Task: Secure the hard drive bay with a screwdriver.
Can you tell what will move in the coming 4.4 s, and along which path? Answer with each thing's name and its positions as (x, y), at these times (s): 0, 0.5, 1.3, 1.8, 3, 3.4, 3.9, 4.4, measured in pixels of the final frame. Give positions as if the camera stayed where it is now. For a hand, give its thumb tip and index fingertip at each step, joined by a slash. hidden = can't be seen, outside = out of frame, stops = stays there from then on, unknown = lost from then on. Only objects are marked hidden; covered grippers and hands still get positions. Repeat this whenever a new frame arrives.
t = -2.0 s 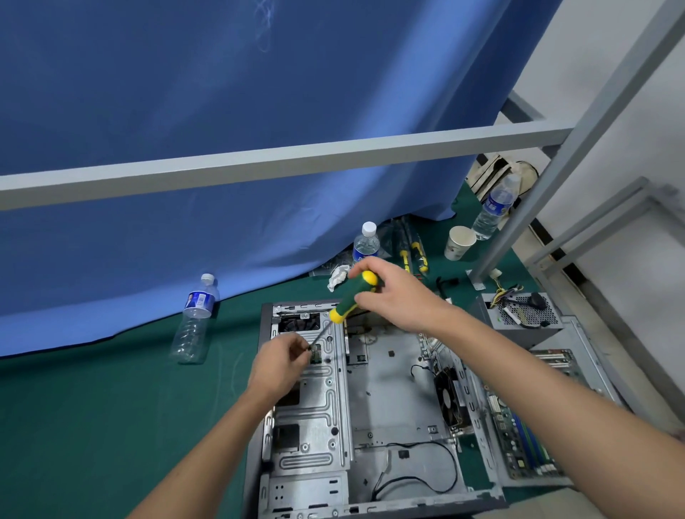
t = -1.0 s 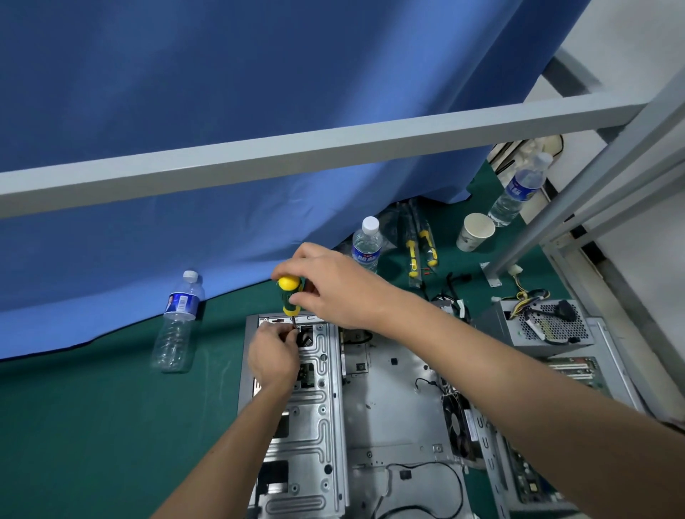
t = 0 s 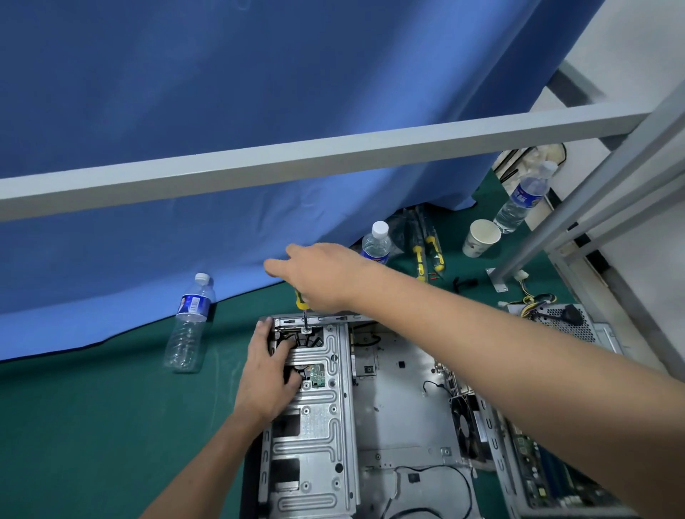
green and yellow screwdriver: (303, 301) (299, 304) (290, 298) (293, 302) (297, 305) (291, 307) (294, 319) (294, 318)
right hand: (292, 282)/(288, 269) (279, 276)/(297, 276) (294, 279)/(283, 276) (280, 274)/(285, 271) (293, 288)/(289, 274) (270, 285)/(291, 272) (267, 291)/(279, 278) (279, 289)/(289, 286)

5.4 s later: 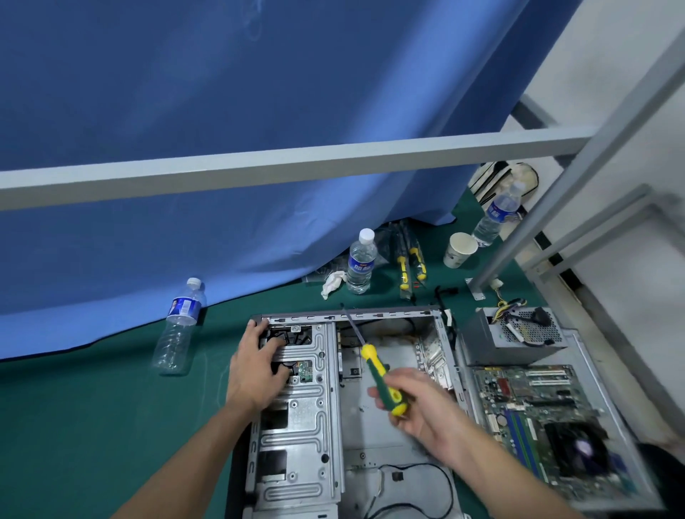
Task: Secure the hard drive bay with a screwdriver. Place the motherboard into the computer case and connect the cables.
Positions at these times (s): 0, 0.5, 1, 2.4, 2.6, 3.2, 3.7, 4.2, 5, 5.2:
green and yellow screwdriver: (374, 362) (304, 413) (293, 412) stops
green motherboard with CPU fan: (551, 430) (551, 430) (551, 430) (557, 434) (569, 440) (617, 457) (585, 451) (462, 401) (394, 373) (393, 369)
left hand: (284, 362)/(284, 342) (312, 408)/(301, 429) (308, 415)/(285, 398) (491, 475)/(477, 450) (490, 476)/(482, 448) (565, 431)/(530, 431) (523, 439)/(520, 443) (400, 418)/(377, 394) (339, 383)/(327, 370) (339, 381)/(329, 369)
right hand: (380, 386)/(379, 381) (353, 441)/(356, 409) (447, 462)/(441, 410) (582, 474)/(557, 413) (601, 477)/(568, 409) (673, 488)/(609, 409) (636, 494)/(574, 397) (491, 450)/(460, 364) (408, 403)/(388, 334) (408, 403)/(388, 335)

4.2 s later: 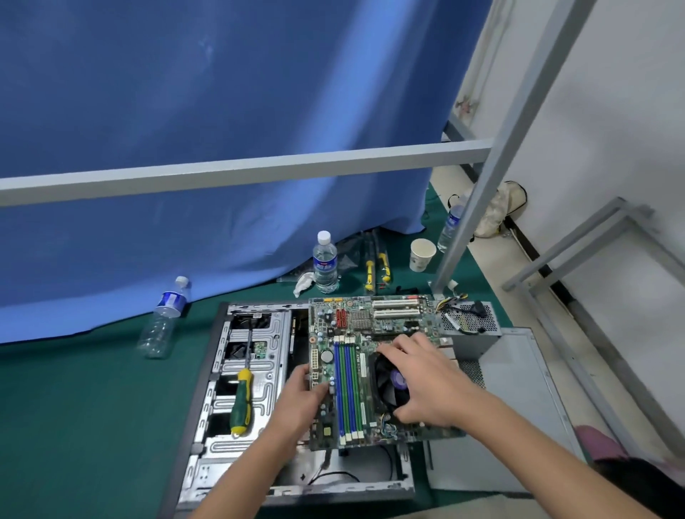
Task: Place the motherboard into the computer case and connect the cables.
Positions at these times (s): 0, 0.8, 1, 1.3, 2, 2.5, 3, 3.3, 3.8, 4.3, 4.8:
green motherboard with CPU fan: (380, 369) (332, 351) (332, 347) (331, 349) (333, 344) (330, 345) (338, 345) stops
black cable with connector: (337, 474) (337, 474) (337, 474) (337, 474) (337, 474) (337, 474) (337, 474) (323, 478) (324, 450) (344, 402) (336, 404)
left hand: (325, 381)/(313, 365) (285, 359)/(278, 349) (286, 357)/(281, 348) (290, 360)/(282, 352) (282, 361)/(286, 325) (262, 376)/(293, 331) (266, 387)/(290, 342) (264, 390)/(290, 343) (263, 392)/(290, 343) (349, 415)/(355, 401) (332, 398)/(318, 425)
right hand: (392, 405)/(374, 334) (339, 374)/(328, 316) (340, 374)/(329, 317) (339, 376)/(330, 318) (337, 371)/(332, 313) (357, 372)/(344, 343) (344, 457)/(336, 447) (335, 475)/(335, 471) (352, 439)/(348, 431) (353, 407)/(352, 397) (401, 390)/(398, 381)

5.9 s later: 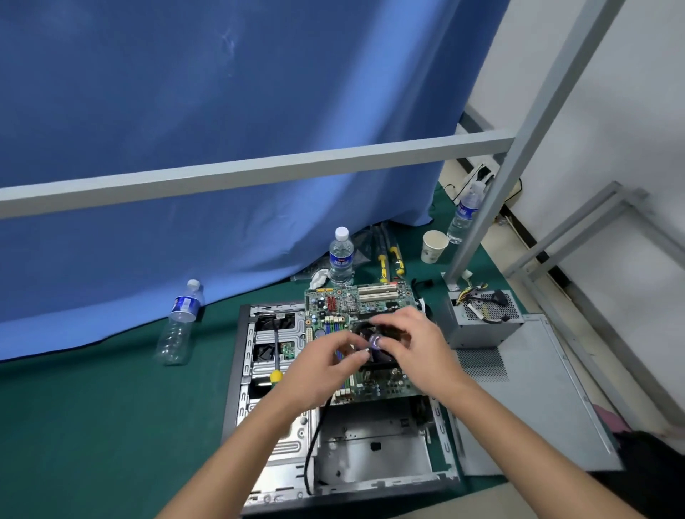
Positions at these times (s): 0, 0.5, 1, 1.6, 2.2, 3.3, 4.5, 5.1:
green motherboard with CPU fan: (364, 342) (364, 342) (364, 342) (367, 342) (369, 372) (372, 371) (366, 375) (367, 376)
black cable with connector: (321, 417) (284, 406) (343, 396) (321, 399) (318, 399) (342, 414) (301, 374) (313, 375)
left hand: (366, 351)/(369, 347) (350, 340)/(352, 327) (355, 328)/(360, 333) (305, 342)/(310, 343) (304, 339)/(309, 350) (335, 351)/(340, 359) (295, 329)/(298, 336) (301, 328)/(303, 329)
right hand: (379, 339)/(368, 322) (355, 337)/(354, 321) (376, 322)/(369, 311) (371, 372)/(360, 313) (376, 411)/(365, 343) (346, 345)/(339, 338) (350, 369)/(378, 363) (344, 356)/(370, 340)

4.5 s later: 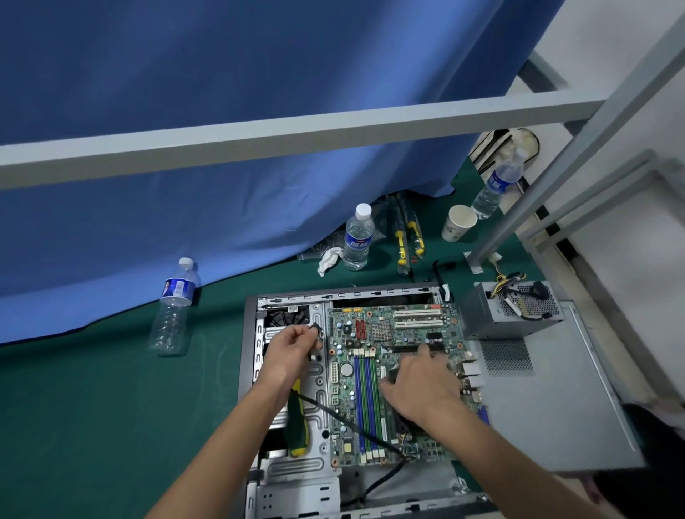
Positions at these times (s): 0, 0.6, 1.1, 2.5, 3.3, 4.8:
black cable with connector: (342, 421) (346, 420) (341, 408) (344, 408) (344, 404) (349, 407)
left hand: (313, 330)/(317, 339) (319, 327)/(322, 328) (322, 315)/(328, 310) (332, 311)/(335, 313) (328, 306)/(330, 300) (328, 309)/(335, 307)
right hand: (378, 379)/(407, 368) (372, 364)/(399, 341) (365, 333)/(379, 304) (376, 330)/(382, 315) stops

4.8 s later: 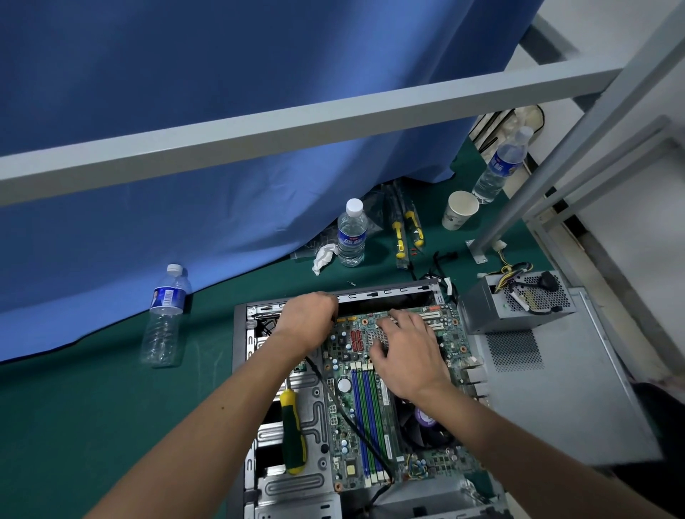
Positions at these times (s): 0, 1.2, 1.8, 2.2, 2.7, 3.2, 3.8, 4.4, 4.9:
black cable with connector: (348, 419) (352, 417) (355, 419) (352, 423) (339, 429) (357, 416) (363, 422) (368, 427) (406, 458)
left hand: (322, 315)/(329, 313) (315, 312)/(324, 315) (325, 312)/(336, 312) (315, 321)/(326, 308) (319, 317)/(332, 306) (330, 315)/(324, 319) (320, 318)/(326, 307) (317, 318)/(327, 309) (388, 396)/(377, 344)
right hand: (375, 338)/(380, 318) (376, 340)/(381, 322) (375, 340)/(381, 323) (376, 341)/(382, 322) (376, 339)/(381, 322) (377, 340)/(381, 321) (377, 339)/(382, 321) (378, 337)/(381, 319) (407, 358)/(405, 345)

